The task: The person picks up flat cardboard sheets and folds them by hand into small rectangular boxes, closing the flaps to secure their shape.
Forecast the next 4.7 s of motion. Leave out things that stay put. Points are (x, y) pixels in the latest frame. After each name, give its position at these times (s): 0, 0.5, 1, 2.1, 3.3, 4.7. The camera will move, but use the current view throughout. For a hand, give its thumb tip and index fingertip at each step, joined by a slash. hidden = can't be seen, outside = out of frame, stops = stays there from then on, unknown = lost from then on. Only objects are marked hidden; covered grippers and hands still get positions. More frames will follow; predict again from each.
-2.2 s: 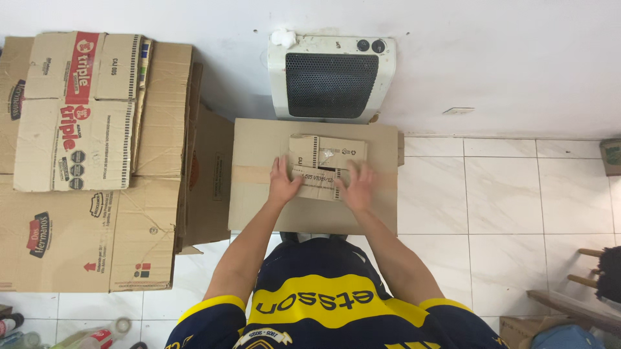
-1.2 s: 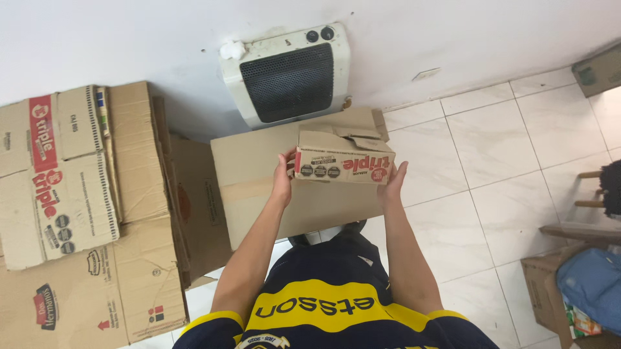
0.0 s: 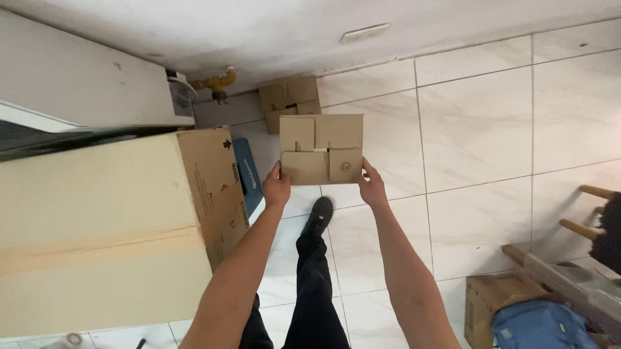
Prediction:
small brown cardboard box with red 'triple' print: (321, 149) (284, 99) (278, 88) (261, 134) stops
left hand: (289, 172)/(280, 161) (270, 147)/(259, 138) (276, 136)/(261, 126) (262, 336)/(269, 326) outside outside
right hand: (354, 172)/(362, 154) (325, 135)/(327, 119) (325, 124)/(327, 109) (305, 305)/(313, 314) outside outside

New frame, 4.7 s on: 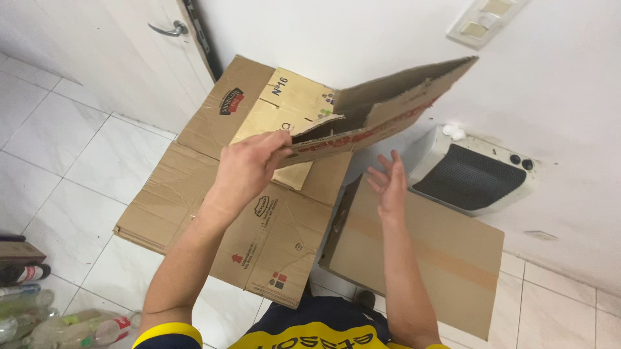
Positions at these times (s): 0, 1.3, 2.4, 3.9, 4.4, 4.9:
small brown cardboard box with red 'triple' print: (374, 111) (436, 238) (434, 229) (431, 228) stops
left hand: (287, 150)/(289, 148) (429, 240)/(407, 215) (431, 246)/(447, 210) (412, 241)/(420, 231) (433, 239)/(426, 224) (447, 240)/(429, 233)
right hand: (397, 160)/(392, 154) (523, 281)/(520, 266) (507, 275)/(512, 259) (424, 264)/(424, 228) (431, 273)/(432, 247) (424, 260)/(432, 238)

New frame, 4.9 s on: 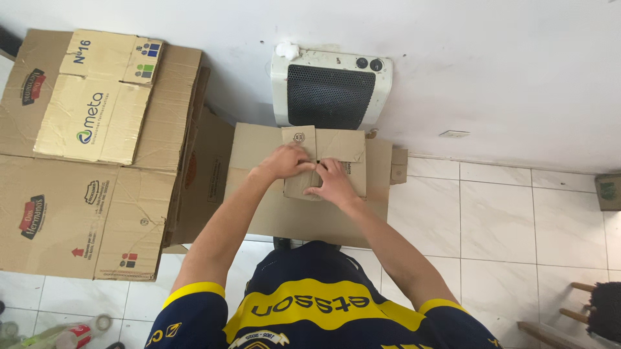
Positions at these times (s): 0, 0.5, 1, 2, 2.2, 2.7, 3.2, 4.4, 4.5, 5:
small brown cardboard box with red 'triple' print: (325, 163) (324, 162) (328, 164) (329, 167) (324, 164) (319, 165) (310, 166) (323, 171) (326, 172) (322, 176)
left hand: (318, 166)/(308, 164) (304, 168)/(295, 143) (278, 144)/(283, 146) (311, 185)/(314, 157) (300, 176)/(307, 138) (298, 173)/(297, 146) (271, 173)/(270, 152) (311, 176)/(308, 161) (311, 177)/(312, 160) (306, 174)/(304, 159)
right hand: (304, 192)/(312, 168) (311, 175)/(323, 159) (385, 157)/(377, 153) (372, 186)/(376, 186) (374, 190)/(375, 188) (337, 191)/(343, 178) (335, 162)/(329, 134) (324, 190)/(324, 191) (323, 191)/(324, 192) (316, 186)/(314, 183)

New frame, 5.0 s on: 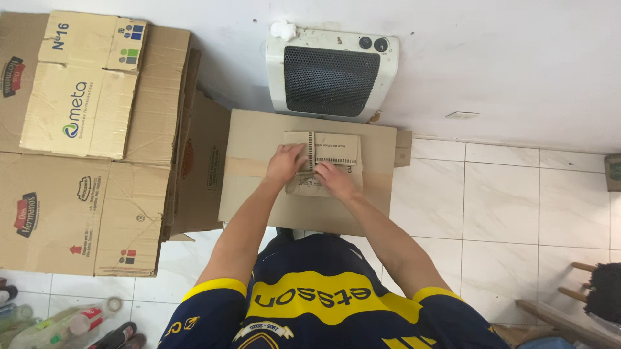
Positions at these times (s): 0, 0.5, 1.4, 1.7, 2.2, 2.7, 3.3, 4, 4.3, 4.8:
small brown cardboard box with red 'triple' print: (323, 164) (324, 163) (344, 161) (379, 170) (487, 189) (447, 161) (406, 137) (406, 147) stops
left hand: (306, 162)/(304, 146) (299, 165)/(292, 159) (301, 168)/(294, 163) (328, 170)/(321, 160) (423, 195)/(413, 178) (398, 182)/(389, 172) (369, 163)/(363, 154) (377, 191)/(364, 184) (400, 259)/(396, 257) (336, 292)/(337, 290)
right hand: (317, 175)/(314, 171) (322, 171)/(323, 164) (369, 172)/(371, 170) (399, 190)/(401, 183) (483, 219)/(483, 213) (450, 191)/(451, 182) (414, 164)/(415, 157) (414, 187)/(419, 182) (415, 259)/(410, 263) (382, 276)/(386, 280)

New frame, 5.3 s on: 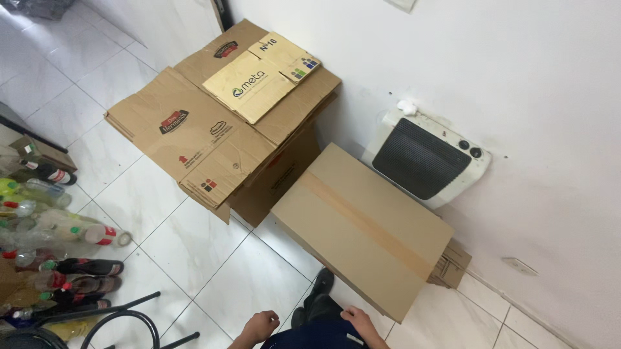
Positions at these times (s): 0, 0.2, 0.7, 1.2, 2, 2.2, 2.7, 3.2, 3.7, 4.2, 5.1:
small yellowish 'meta' cardboard box: (261, 78) (261, 78) (261, 78) (262, 75) (298, 65) (327, 100) (402, 212) (392, 219) (384, 230) (378, 215) (388, 205)
left hand: (279, 319)/(279, 319) (283, 284)/(284, 283) (238, 139)/(240, 137) (227, 91)/(219, 83) (249, 63)/(253, 53) (287, 105)/(291, 96) (353, 209)/(359, 203) (370, 231)/(365, 213) (365, 229)/(370, 223) (351, 190)/(354, 185) (372, 228)/(384, 190)
right hand: (339, 311)/(341, 314) (328, 278)/(330, 283) (301, 166)/(302, 169) (265, 112)/(284, 112) (295, 124)/(302, 129) (343, 150)/(344, 154) (431, 210)/(419, 222) (411, 215)/(418, 224) (413, 219)/(414, 226) (418, 236)/(427, 229) (419, 241)/(429, 233)

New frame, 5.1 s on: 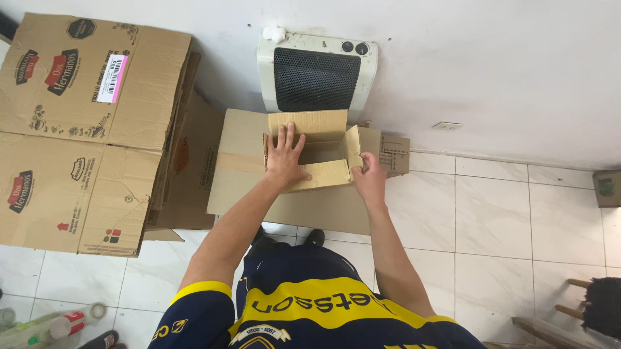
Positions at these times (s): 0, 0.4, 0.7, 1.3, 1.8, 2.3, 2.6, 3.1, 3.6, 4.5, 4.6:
small yellowish 'meta' cardboard box: (312, 152) (307, 153) (309, 157) (302, 156) (300, 156) (305, 160) (305, 160) (304, 160) (305, 156) (304, 160) (305, 161)
left hand: (311, 179)/(303, 137) (308, 177)/(301, 140) (281, 161)/(264, 137) (259, 152)/(258, 127) (249, 159)/(264, 146) (291, 156)/(284, 145) (292, 146)/(290, 141) (290, 165)/(283, 150) (274, 142)/(268, 142) (290, 179)/(296, 159) (293, 176)/(299, 155)
right hand: (355, 170)/(361, 156) (332, 173)/(332, 161) (336, 168)/(331, 156) (311, 173)/(299, 150) (292, 185)/(292, 155) (295, 193)/(293, 171) (295, 191)/(296, 165) (291, 184)/(295, 159) (336, 146)/(346, 149) (334, 169)/(343, 169) (337, 170)/(345, 170)

